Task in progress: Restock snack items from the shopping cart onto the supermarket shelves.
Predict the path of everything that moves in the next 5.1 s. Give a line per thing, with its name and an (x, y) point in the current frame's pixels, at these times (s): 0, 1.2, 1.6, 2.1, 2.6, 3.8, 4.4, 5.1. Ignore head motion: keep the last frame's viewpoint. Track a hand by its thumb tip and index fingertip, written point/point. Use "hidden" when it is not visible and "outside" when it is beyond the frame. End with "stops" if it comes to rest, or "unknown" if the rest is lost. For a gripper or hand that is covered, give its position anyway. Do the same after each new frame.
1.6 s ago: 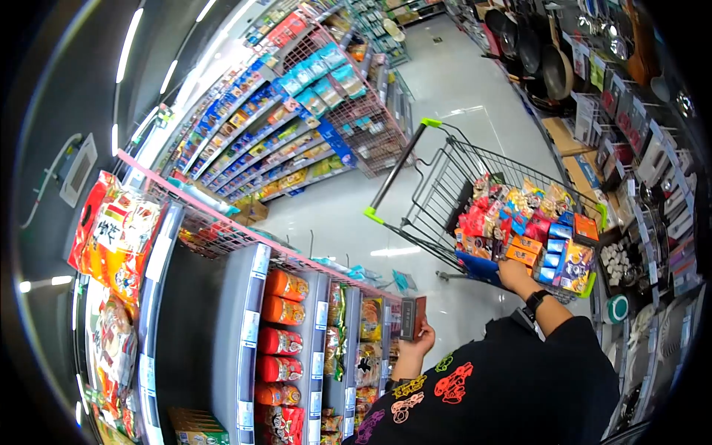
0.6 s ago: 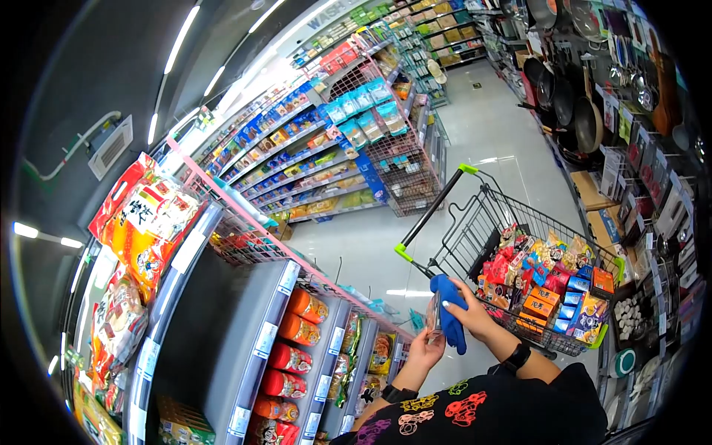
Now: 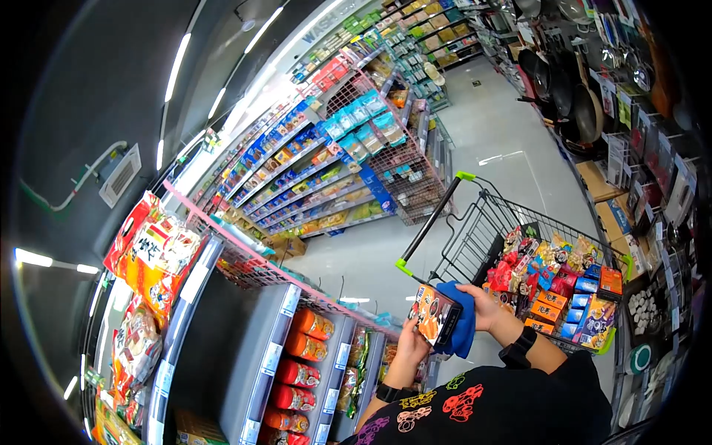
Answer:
orange NBA snack box: (434, 315) (416, 333) (415, 336) (409, 334) (423, 299) (422, 317) (418, 346) (426, 352)
blue cloth: (459, 318) (441, 323) (438, 331) (374, 328) (402, 322) (435, 351) (376, 341) (380, 337)
left hand: (416, 316)/(426, 309) (397, 334)/(412, 320) (394, 339)/(406, 329) (378, 340)/(387, 332) (419, 332)/(398, 314) (406, 338)/(421, 327) (371, 348)/(388, 332) (403, 359)/(385, 339)
right hand: (458, 287)/(439, 292) (433, 315)/(433, 296) (431, 321)/(423, 307) (424, 337)/(415, 322) (434, 305)/(431, 294) (428, 319)/(425, 310) (426, 338)/(430, 341) (433, 342)/(439, 353)

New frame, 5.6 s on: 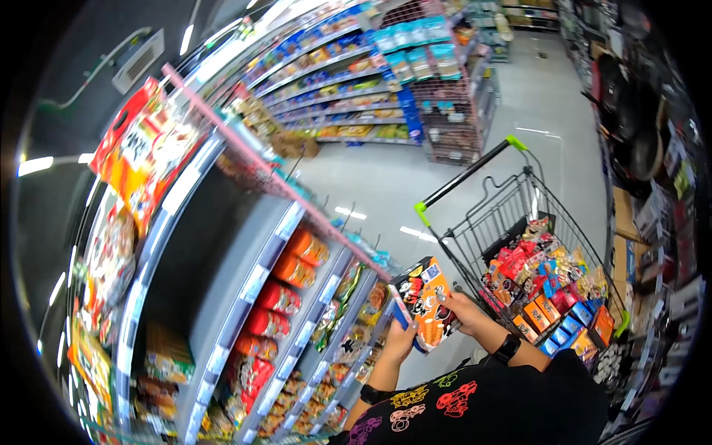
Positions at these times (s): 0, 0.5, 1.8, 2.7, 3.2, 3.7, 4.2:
orange NBA snack box: (427, 303) (421, 292) (429, 294) (451, 301) (445, 300) (445, 304) (446, 316)
blue cloth: (403, 317) (444, 304) (461, 297) (520, 265) (495, 308) (498, 303) hidden
left hand: (416, 319)/(412, 305) (427, 315)/(410, 299) (430, 310)/(428, 300) (441, 310)/(443, 299) (434, 307)/(440, 298) (429, 304)/(441, 298) (431, 307)/(444, 307)
right hand: (439, 297)/(429, 300) (435, 307)/(448, 301) (462, 326)/(458, 311) (528, 262)/(544, 237) (495, 310)/(496, 297) (488, 324)/(486, 314) (470, 308)/(457, 297)

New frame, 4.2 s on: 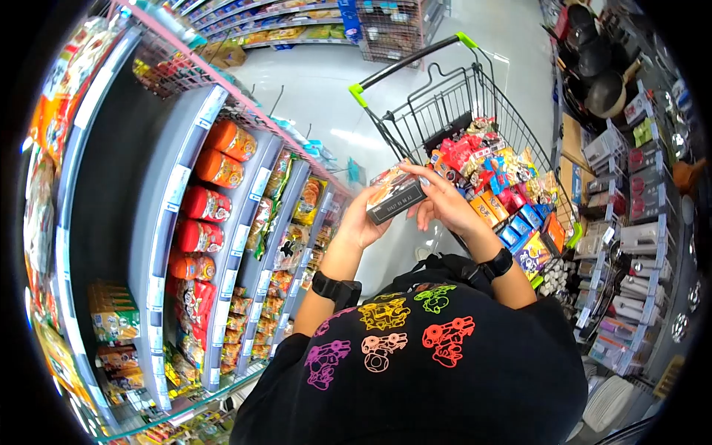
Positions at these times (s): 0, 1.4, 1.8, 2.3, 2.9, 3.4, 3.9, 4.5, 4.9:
orange NBA snack box: (395, 195) (208, 281) (147, 337) (133, 382) (119, 376) (121, 362) stops
left hand: (375, 186)/(390, 186) (212, 313)/(193, 297) (169, 358)/(150, 368) (151, 403)/(142, 401) (135, 393)/(127, 392) (135, 377)/(131, 378) stops
right hand: (424, 182)/(406, 170) (249, 282)/(230, 268) (167, 338)/(146, 326) (136, 381)/(131, 375) (120, 375)/(110, 367) (127, 364)/(120, 353) (129, 359)/(120, 342) stops

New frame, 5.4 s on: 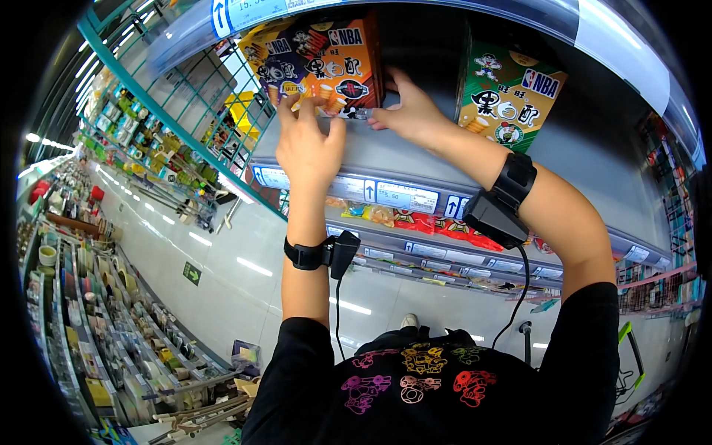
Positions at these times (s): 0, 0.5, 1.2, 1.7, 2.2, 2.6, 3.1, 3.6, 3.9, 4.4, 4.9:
left hand: (335, 119)/(319, 104) (335, 120)/(323, 108) (336, 120)/(327, 108) (331, 119)/(328, 116) (300, 130)/(295, 115) (504, 257)/(517, 241) (585, 332)/(601, 324) (596, 367)/(608, 365) (596, 382)/(606, 381) (584, 401)/(591, 400) (574, 398)/(580, 395)
right hand: (371, 113)/(381, 69) (372, 117)/(385, 65) (369, 117)/(385, 64) (370, 113)/(383, 41) (443, 369)/(426, 363) (518, 384)/(506, 376) (512, 401)/(498, 393) (511, 412)/(498, 401) (519, 415)/(507, 404) (520, 418)/(511, 407) (505, 418)/(512, 396)

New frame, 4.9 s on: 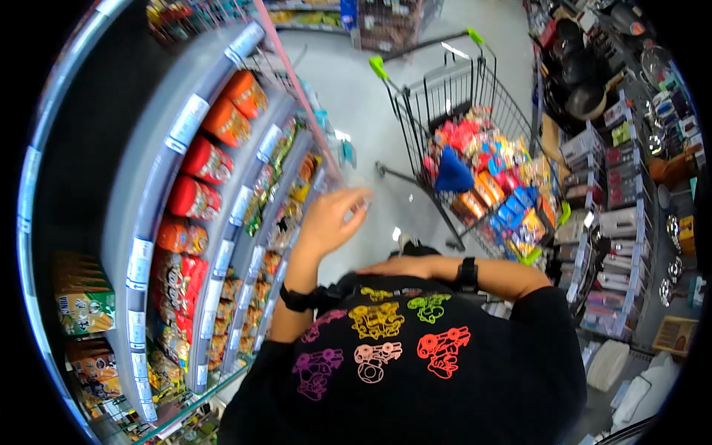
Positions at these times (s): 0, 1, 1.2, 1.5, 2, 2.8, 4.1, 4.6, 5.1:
orange NBA snack box: (546, 211) (546, 211) (546, 211) (546, 211) (546, 211) (546, 211) (544, 210) (542, 202) (541, 196)
left hand: (364, 208)/(368, 194) (378, 225)/(385, 213) (380, 221)/(390, 207) (398, 217)/(406, 204) (457, 203)/(465, 193) (534, 206)/(528, 211) (552, 200)/(552, 207) (543, 190)/(536, 187) (552, 186)/(547, 180)
right hand: (385, 289)/(360, 274) (372, 320)/(348, 305) (374, 316)/(349, 301) (387, 301)/(361, 291) (425, 264)/(402, 248) (545, 237)/(550, 238) (559, 211)/(556, 211) (551, 222)/(558, 225) (549, 201)/(559, 203)

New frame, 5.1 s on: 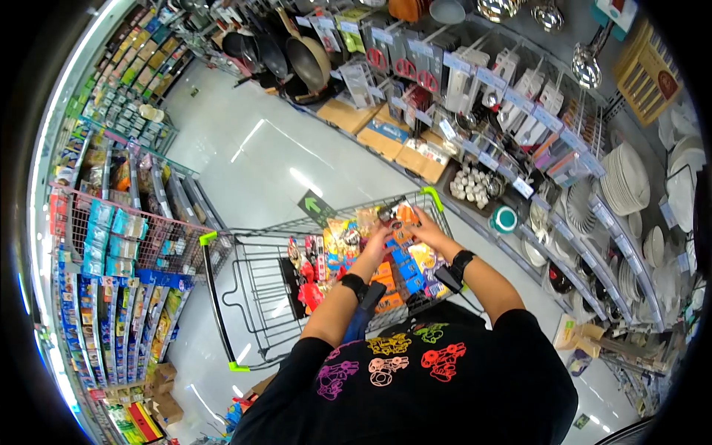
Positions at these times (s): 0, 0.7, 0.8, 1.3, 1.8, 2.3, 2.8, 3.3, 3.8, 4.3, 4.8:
orange NBA snack box: (400, 220) (406, 239) (404, 244) (348, 304) (281, 438) outside outside outside outside hidden hidden
left hand: (391, 229)/(383, 218) (395, 251)/(383, 238) (393, 259)/(381, 244) (330, 344)/(309, 328) outside outside outside outside outside outside unknown
right hand: (408, 226)/(414, 204) (416, 246)/(416, 231) (418, 252)/(416, 238) (358, 297)/(351, 297) outside outside outside outside outside unknown

